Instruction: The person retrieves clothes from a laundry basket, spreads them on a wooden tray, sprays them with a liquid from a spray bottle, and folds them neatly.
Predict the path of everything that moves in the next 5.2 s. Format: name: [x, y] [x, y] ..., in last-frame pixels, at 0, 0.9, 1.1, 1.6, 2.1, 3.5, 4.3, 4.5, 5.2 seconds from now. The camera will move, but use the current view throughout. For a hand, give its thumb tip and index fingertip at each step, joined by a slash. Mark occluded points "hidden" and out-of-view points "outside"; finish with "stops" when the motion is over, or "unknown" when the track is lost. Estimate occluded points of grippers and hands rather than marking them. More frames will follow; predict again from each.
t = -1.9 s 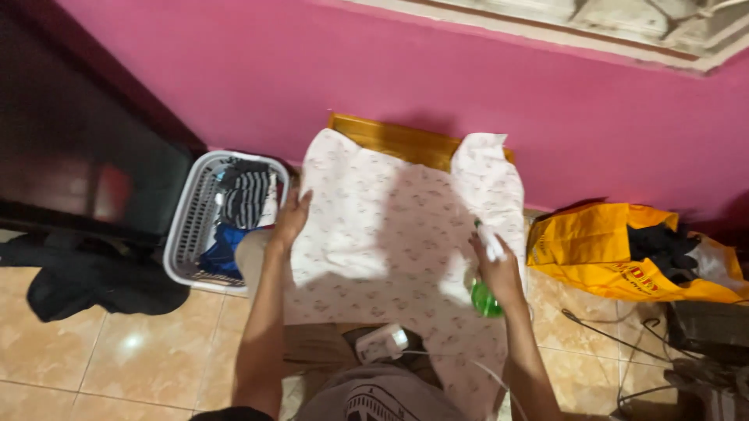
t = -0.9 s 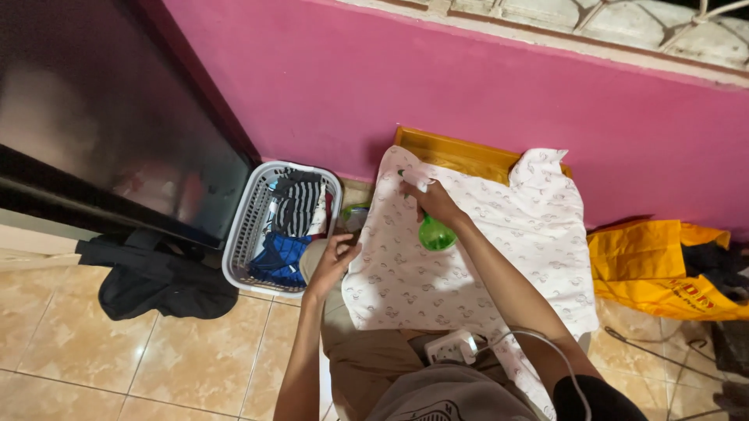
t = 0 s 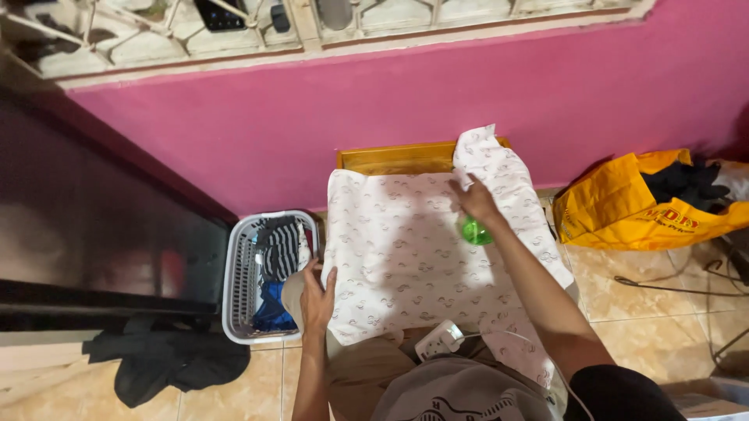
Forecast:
green spray bottle with white nozzle: [473, 219] [563, 261] [562, 268] [564, 274] [499, 268] [309, 289] [440, 275] [453, 280] [479, 292]
left hand: [331, 268]/[318, 259] [349, 248]/[337, 231] [349, 249]/[337, 231] [348, 250]/[338, 233] [349, 251]/[338, 233] [328, 248]/[319, 249] [462, 253]/[433, 214] [481, 254]/[470, 235] [520, 274]/[511, 256]
right hand: [447, 187]/[453, 186] [551, 214]/[552, 238] [549, 221]/[544, 241] [542, 225]/[549, 234] [479, 230]/[480, 253] [531, 239]/[545, 234] [539, 241]/[544, 242] stops

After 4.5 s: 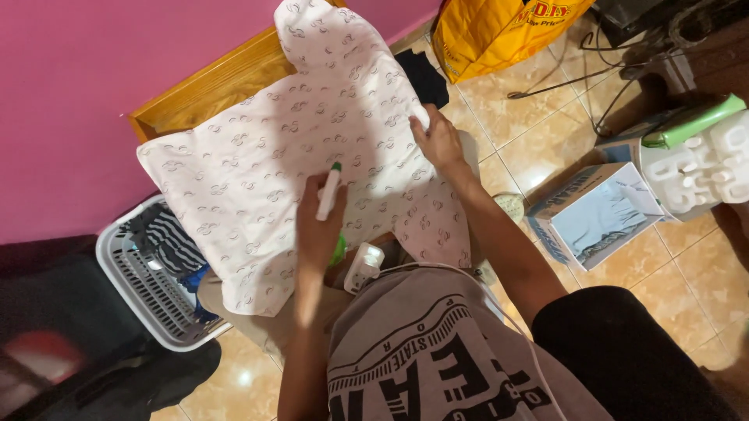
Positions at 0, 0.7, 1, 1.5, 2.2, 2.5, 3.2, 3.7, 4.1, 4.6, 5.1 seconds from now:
green spray bottle with white nozzle: [330, 230] [361, 230] [357, 233] [370, 235] [365, 240] [359, 236] [331, 252] [304, 300] [282, 329] [256, 356] [212, 356]
left hand: [345, 187]/[326, 166] [392, 191]/[379, 169] [396, 211]/[390, 183] [417, 224]/[418, 211] [435, 235]/[418, 220] [426, 239]/[418, 231] [385, 226]/[373, 209] [346, 251]/[328, 250] [315, 273]/[300, 276] [272, 294]/[266, 299] [217, 291]/[215, 297]
right hand: [412, 118]/[418, 113] [408, 120]/[415, 113] [465, 77]/[451, 83] [496, 110]/[498, 124] [415, 108]/[417, 116] [416, 108]/[422, 121] [416, 107]/[430, 105] [419, 106]/[432, 105] [414, 111]/[423, 108] [425, 99]/[429, 99] [415, 109]/[418, 108]

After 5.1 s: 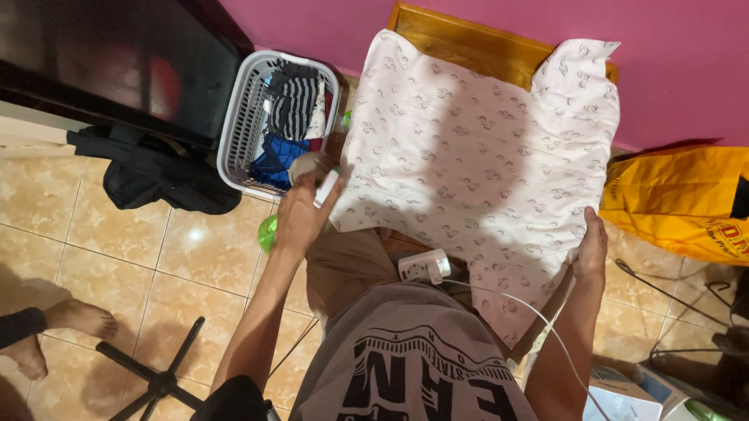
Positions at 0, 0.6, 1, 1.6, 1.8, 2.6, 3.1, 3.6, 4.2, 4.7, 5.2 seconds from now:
green spray bottle with white nozzle: [290, 219] [314, 124] [333, 118] [454, 147] [499, 172] [491, 134] [465, 106] [411, 31] [415, 43] [417, 23] [417, 23]
left hand: [345, 182]/[327, 182] [377, 80]/[357, 83] [408, 87]/[385, 87] [539, 148]/[521, 138] [585, 181]/[563, 171] [576, 114]/[548, 110] [532, 59]/[509, 52] outside [445, 11]/outside [410, 55]/[377, 12] [355, 204]/[348, 171]
right hand: [591, 210]/[586, 210] [589, 208]/[583, 209] [589, 208]/[583, 210] [589, 210]/[583, 214] [590, 210]/[585, 215] [592, 207]/[584, 212] [588, 212]/[582, 215] [593, 218]/[586, 218] [596, 214]/[588, 216] [601, 223]/[603, 236] unknown

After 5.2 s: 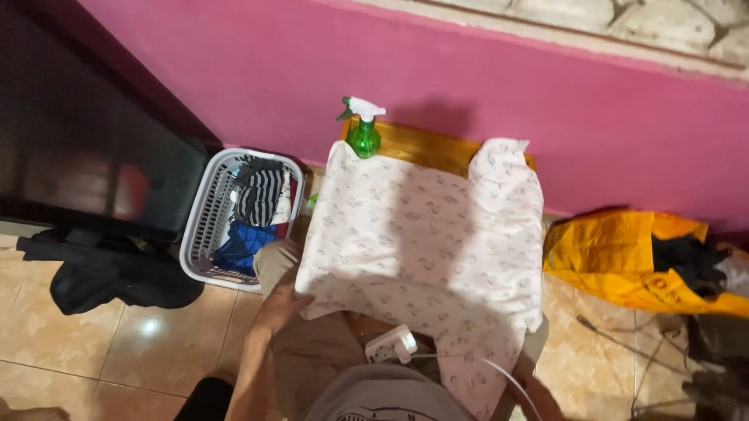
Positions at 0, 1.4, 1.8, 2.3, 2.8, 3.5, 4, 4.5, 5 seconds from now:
white patterned shirt: [426, 244] [425, 253] [424, 265] [425, 239] [422, 234] [430, 234] [421, 237] [422, 257] [419, 258]
left hand: [315, 295]/[308, 263] [293, 318]/[291, 307] [281, 334]/[290, 333] [319, 267]/[311, 249] [311, 239]/[298, 240] [325, 191]/[323, 183] [333, 157]/[334, 154] [297, 225]/[294, 224] [310, 216]/[308, 220]

